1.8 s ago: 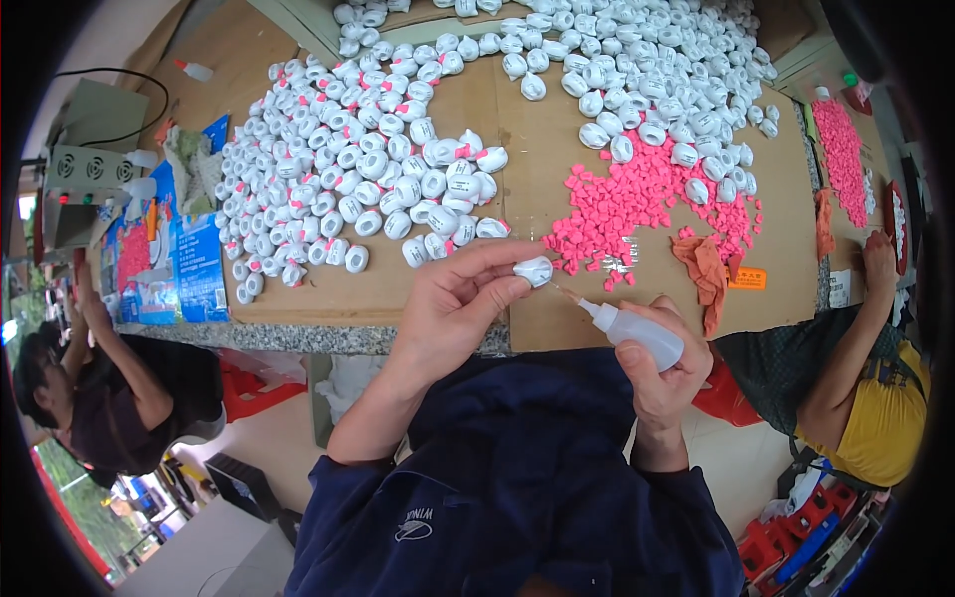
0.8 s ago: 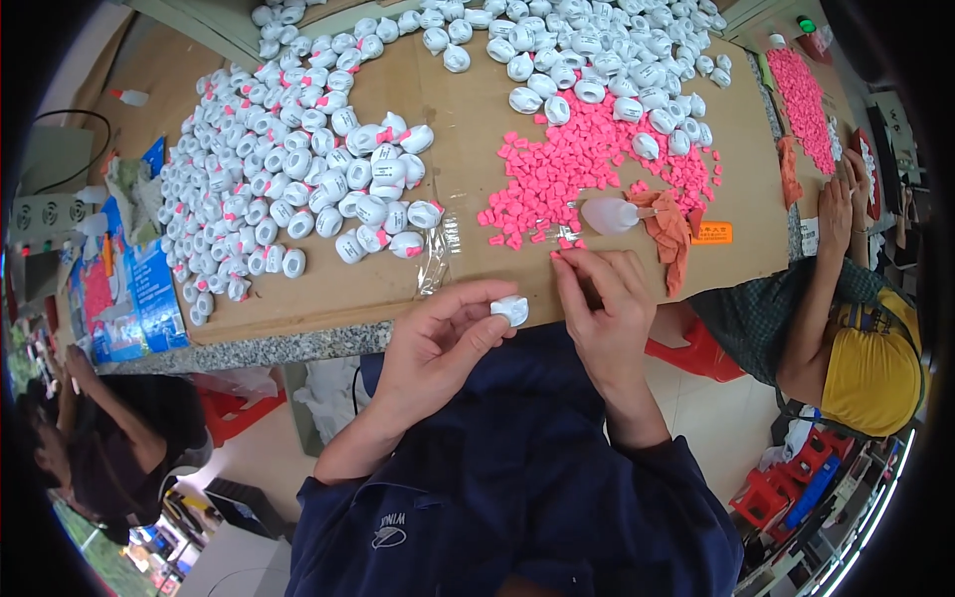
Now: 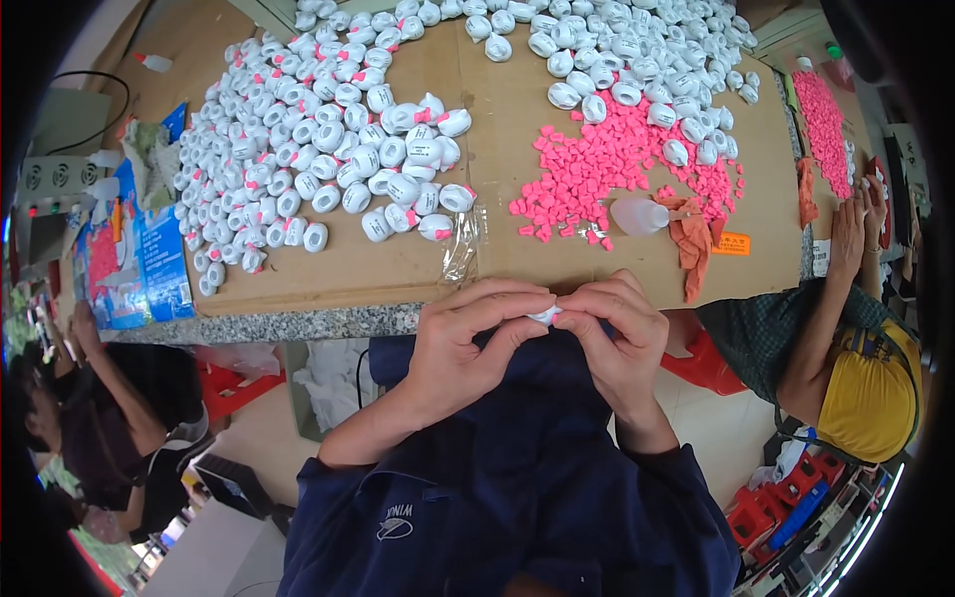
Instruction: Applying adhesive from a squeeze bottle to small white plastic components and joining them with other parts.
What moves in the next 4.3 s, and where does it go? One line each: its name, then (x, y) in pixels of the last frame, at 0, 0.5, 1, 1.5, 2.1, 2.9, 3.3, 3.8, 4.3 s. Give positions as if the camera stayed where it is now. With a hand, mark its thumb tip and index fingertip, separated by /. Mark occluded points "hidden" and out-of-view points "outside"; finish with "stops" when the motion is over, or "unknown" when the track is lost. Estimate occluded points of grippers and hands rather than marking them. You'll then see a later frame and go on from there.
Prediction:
translucent glue squeeze bottle: (640, 216) (640, 216) (639, 219) (664, 306) (628, 328) (631, 321) (637, 321) (637, 227) (636, 229)
orange rag: (691, 243) (691, 243) (691, 243) (691, 243) (691, 243) (691, 243) (691, 243) (691, 243) (705, 295)
white plastic component: (543, 315) (482, 242) hidden hidden hidden hidden hidden hidden hidden
white plastic component: (564, 96) (564, 96) (570, 98) (518, 260) (517, 278) (512, 271) (512, 270) (520, 282) (566, 307)
small pink plastic piece: (555, 309) (497, 245) hidden hidden hidden hidden hidden hidden hidden
left hand: (534, 324)/(547, 300) (471, 255)/(474, 228) (557, 107)/(561, 81) (518, 276)/(533, 234) (517, 298)/(527, 254) (509, 290)/(516, 245) (510, 291)/(517, 246) (514, 301)/(521, 260) (553, 317)/(565, 282)
right hand: (557, 316)/(562, 304) (574, 300)/(581, 290) (616, 251)/(660, 219) (632, 323)/(655, 267) (595, 340)/(609, 290) (598, 334)/(612, 285) (602, 335)/(617, 285) (624, 246)/(649, 213) (722, 284)/(731, 268)

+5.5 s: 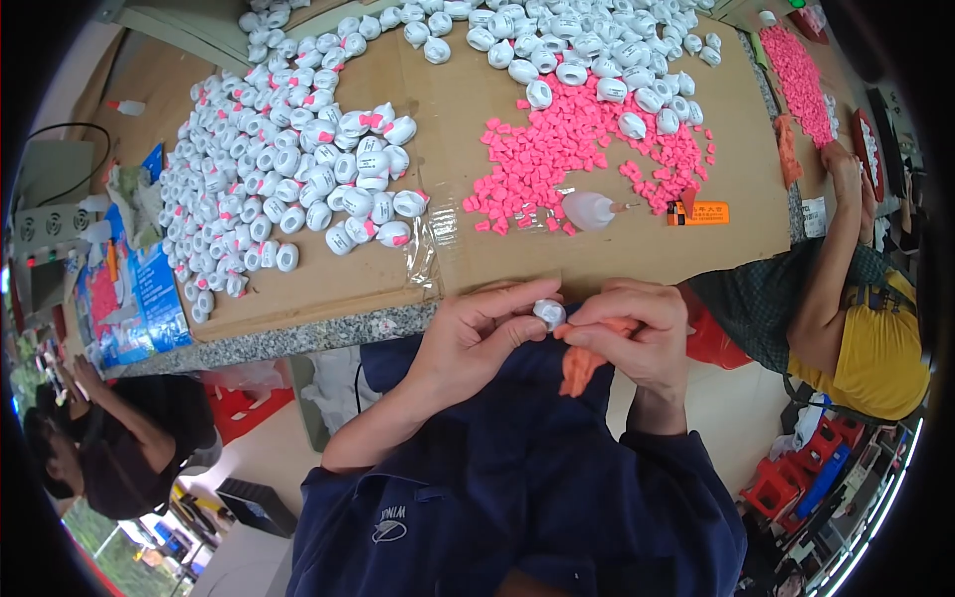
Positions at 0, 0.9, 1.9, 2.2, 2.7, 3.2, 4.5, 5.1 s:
orange rag: (585, 355) (656, 248) (668, 226) stops
white plastic component: (549, 313) (552, 315) (537, 296) (540, 296) (549, 299) (555, 311) (532, 303) (432, 174)
small pink plastic piece: hidden hidden (621, 162) (591, 274) (562, 292) (565, 301) (541, 311) (473, 217)
left hand: (535, 323)/(549, 280) (543, 328)/(555, 284) (532, 318)/(533, 274) (543, 322)/(536, 277) (554, 318)/(544, 293) (551, 331)/(552, 298) (534, 322)/(537, 285) (453, 198)/(454, 168)
right hand: (578, 332)/(583, 318) (681, 222)/(678, 213) (639, 169)/(639, 158) (608, 278)/(616, 267) (572, 295)/(582, 284) (569, 313)/(582, 298) (550, 315)/(557, 300) (615, 270)/(626, 243)

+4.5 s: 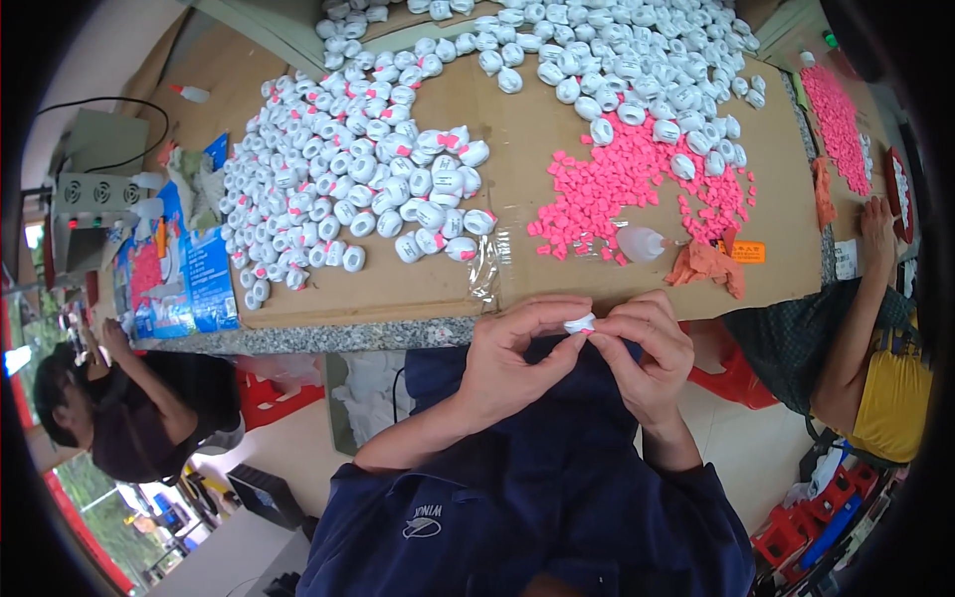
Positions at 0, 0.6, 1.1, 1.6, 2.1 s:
translucent glue squeeze bottle: (642, 243) (642, 243) (643, 242) (669, 296) (636, 327)
white plastic component: (579, 324) (498, 197) (489, 178) stops
white plastic component: (601, 131) (601, 131) (613, 129) (557, 262) (531, 290)
small pink plastic piece: (586, 331) (533, 240) (486, 169) stops
left hand: (579, 342)/(585, 308) (516, 221)/(519, 193) (609, 143)/(608, 120) (559, 287)/(564, 247) (540, 308)/(541, 272)
right hand: (594, 336)/(602, 323) (655, 300)/(667, 274) (626, 259)/(648, 229) (652, 317)/(672, 264) (621, 344)/(629, 297)

